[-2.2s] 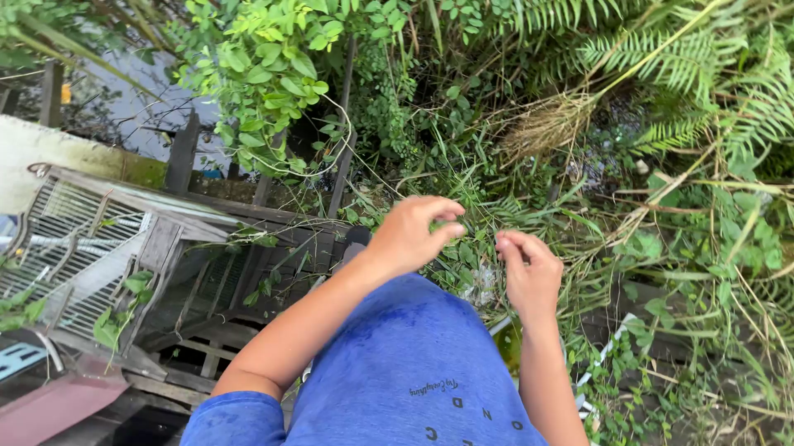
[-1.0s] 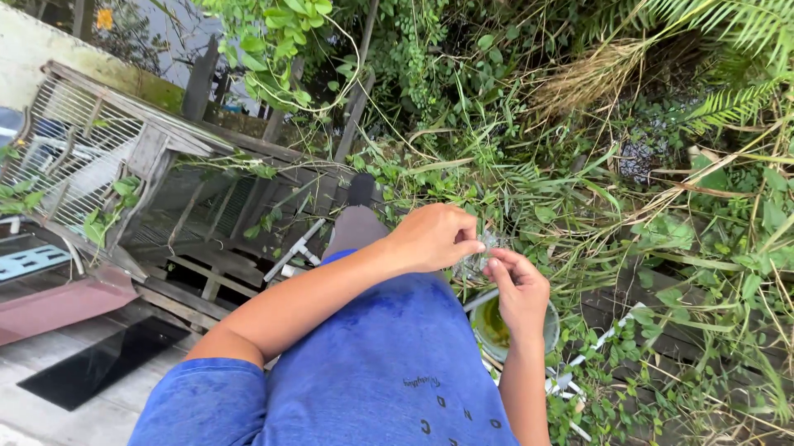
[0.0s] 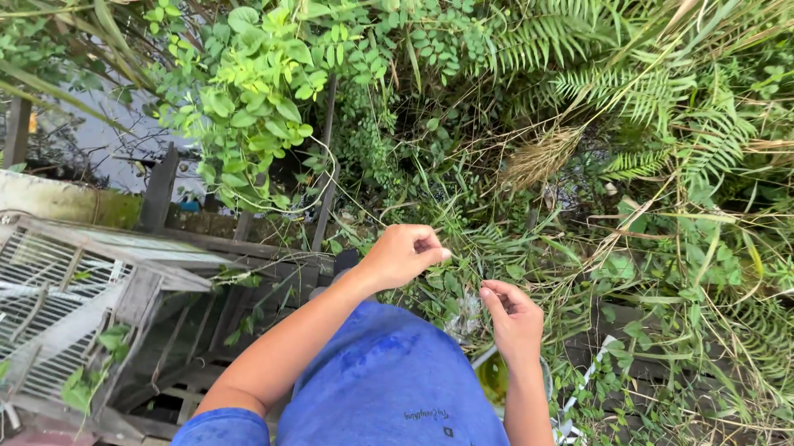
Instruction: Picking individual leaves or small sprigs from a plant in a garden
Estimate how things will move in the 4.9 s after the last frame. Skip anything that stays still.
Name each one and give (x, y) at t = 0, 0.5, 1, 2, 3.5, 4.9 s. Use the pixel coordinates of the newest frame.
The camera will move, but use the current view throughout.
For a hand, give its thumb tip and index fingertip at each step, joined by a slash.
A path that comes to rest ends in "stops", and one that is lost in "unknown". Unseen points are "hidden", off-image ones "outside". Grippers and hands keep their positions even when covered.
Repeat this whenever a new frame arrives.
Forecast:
thin bare vine stem: hidden hidden hidden hidden (377, 78) (413, 87)
left hand: (445, 256)/(439, 261) (375, 190)/(374, 195) (344, 167)/(327, 124) unknown
right hand: (484, 292)/(486, 283) (454, 260)/(455, 255) (456, 256)/(458, 256) (468, 270)/(457, 281) (366, 142)/(368, 143) (414, 143)/(408, 142)

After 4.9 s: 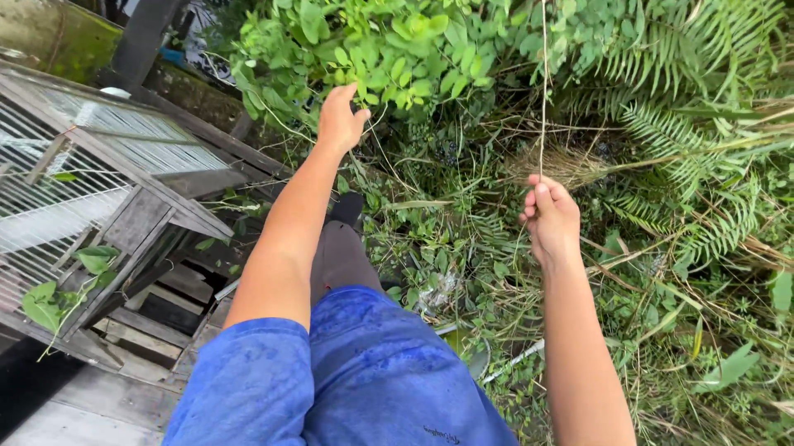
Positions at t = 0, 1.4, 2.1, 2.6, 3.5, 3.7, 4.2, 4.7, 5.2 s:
light green leafy sprig: (395, 68) (553, 251) (586, 278) (597, 283) (493, 185) (456, 160) (548, 78) (562, 109) (564, 177)
thin bare vine stem: (543, 87) (544, 119) stops
left hand: (366, 111)/(354, 85) (502, 296)/(499, 295) (538, 191)/(532, 192) (557, 203)/(557, 204) (548, 140)/(555, 146) (525, 122)/(515, 125) (516, 157)/(506, 157) (560, 178)/(550, 178) (572, 210)/(561, 208)
right hand: (541, 185)/(532, 177) (501, 243)/(503, 242) (537, 292)/(531, 286) (540, 295)/(532, 287) (515, 323)/(511, 312) (507, 321)/(506, 312) (543, 297)/(548, 284) (562, 292)/(567, 278) (569, 268)/(570, 259)

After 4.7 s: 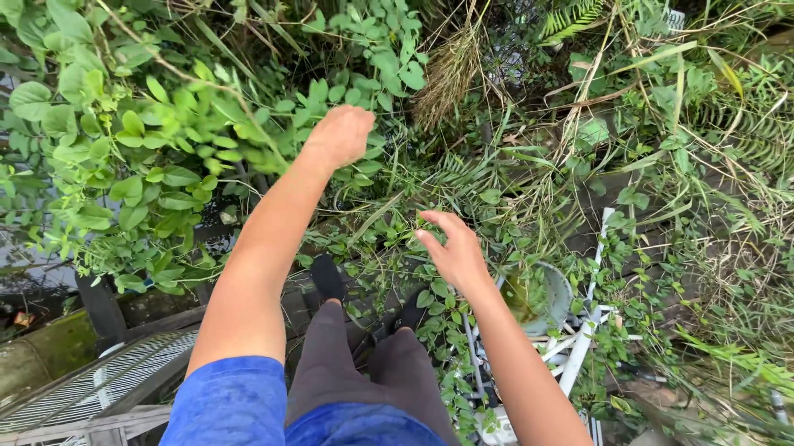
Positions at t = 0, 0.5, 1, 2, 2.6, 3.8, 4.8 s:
light green leafy sprig: (208, 126) (263, 170) (388, 232) (498, 199) (509, 196) (532, 257) (459, 177)
left hand: (363, 130)/(363, 135) (400, 141)/(395, 148) (390, 129)/(389, 127) (408, 141)/(404, 149) (441, 124)/(423, 150) (545, 293)/(544, 286) (520, 261)/(505, 259)
right hand: (421, 234)/(423, 214) (438, 194)/(437, 183) (394, 128)/(396, 131) (409, 142)/(411, 158) (428, 152)/(431, 171) (629, 316)/(638, 305) (555, 338)/(566, 314)

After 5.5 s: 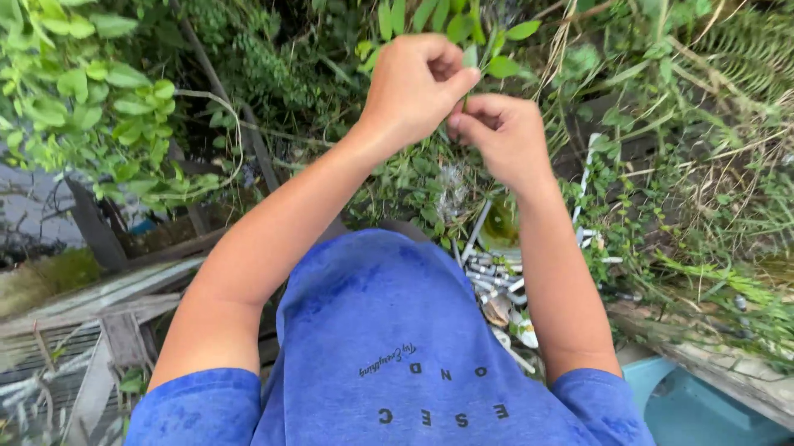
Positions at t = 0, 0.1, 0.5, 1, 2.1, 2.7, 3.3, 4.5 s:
light green leafy sprig: (457, 25) (457, 36) (472, 63) (539, 94) (569, 102) outside outside outside
left hand: (468, 75)/(457, 86) (468, 79)/(458, 87) (471, 107)/(464, 111) (439, 115)/(441, 114) (454, 134)/(457, 134) (451, 80)/(450, 61) (379, 48)/(381, 31) (329, 96)/(336, 100)
right hand: (451, 122)/(450, 126) (452, 123)/(451, 122) (460, 130)/(462, 122) (494, 141)/(503, 142) (517, 156)/(523, 156) (543, 114)/(547, 103) (487, 70)/(493, 57) (463, 57)/(463, 51)

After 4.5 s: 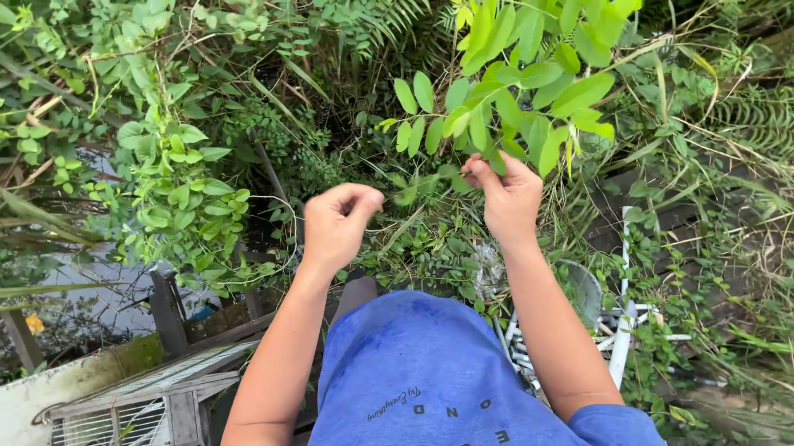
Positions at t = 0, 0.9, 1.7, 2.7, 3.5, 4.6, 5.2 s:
light green leafy sprig: (515, 81) (532, 100) (529, 88) (500, 82) (498, 78) (514, 76) (472, 91)
left hand: (375, 196)/(380, 198) (421, 199)/(425, 198) (426, 199)/(422, 185) (399, 184)/(401, 178) (407, 187)/(409, 165) (360, 169)/(352, 147) (407, 183)/(410, 185)
right hand: (476, 160)/(476, 155) (491, 174)/(492, 169) (484, 160)/(484, 156) (462, 159)/(463, 152) (468, 161)/(470, 151) (478, 154)/(477, 148) (458, 168)/(458, 166)

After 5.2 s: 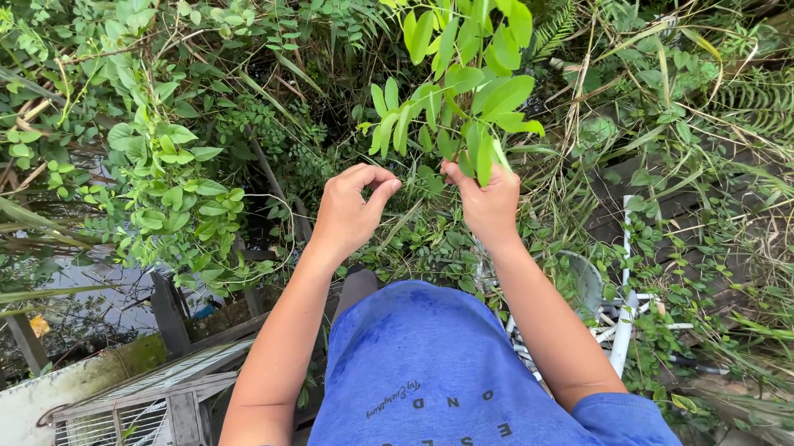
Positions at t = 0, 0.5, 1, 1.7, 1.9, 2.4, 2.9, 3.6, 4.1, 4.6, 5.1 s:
light green leafy sprig: (462, 84) (461, 83) (452, 85) (459, 51) (486, 53) (522, 88) (617, 78) (653, 138) (604, 163) (614, 129) (531, 86)
left hand: (396, 182)/(399, 184) (351, 164)/(353, 166) (411, 192)/(404, 175) (366, 171)/(372, 169) (353, 180)/(357, 179) (405, 194)/(407, 188) (466, 226)/(468, 225) (550, 254)/(547, 237) (557, 243)/(557, 239) (463, 202)/(466, 194) (450, 204)/(447, 179)
right hand: (448, 165)/(448, 163) (454, 163)/(451, 158) (442, 176)/(445, 177) (446, 168)/(444, 162) (467, 170)/(473, 161) (507, 191)/(502, 189) (547, 203)/(542, 197) (585, 233)/(590, 226) (571, 249)/(572, 247) (546, 225)/(544, 219) (478, 195)/(479, 186)

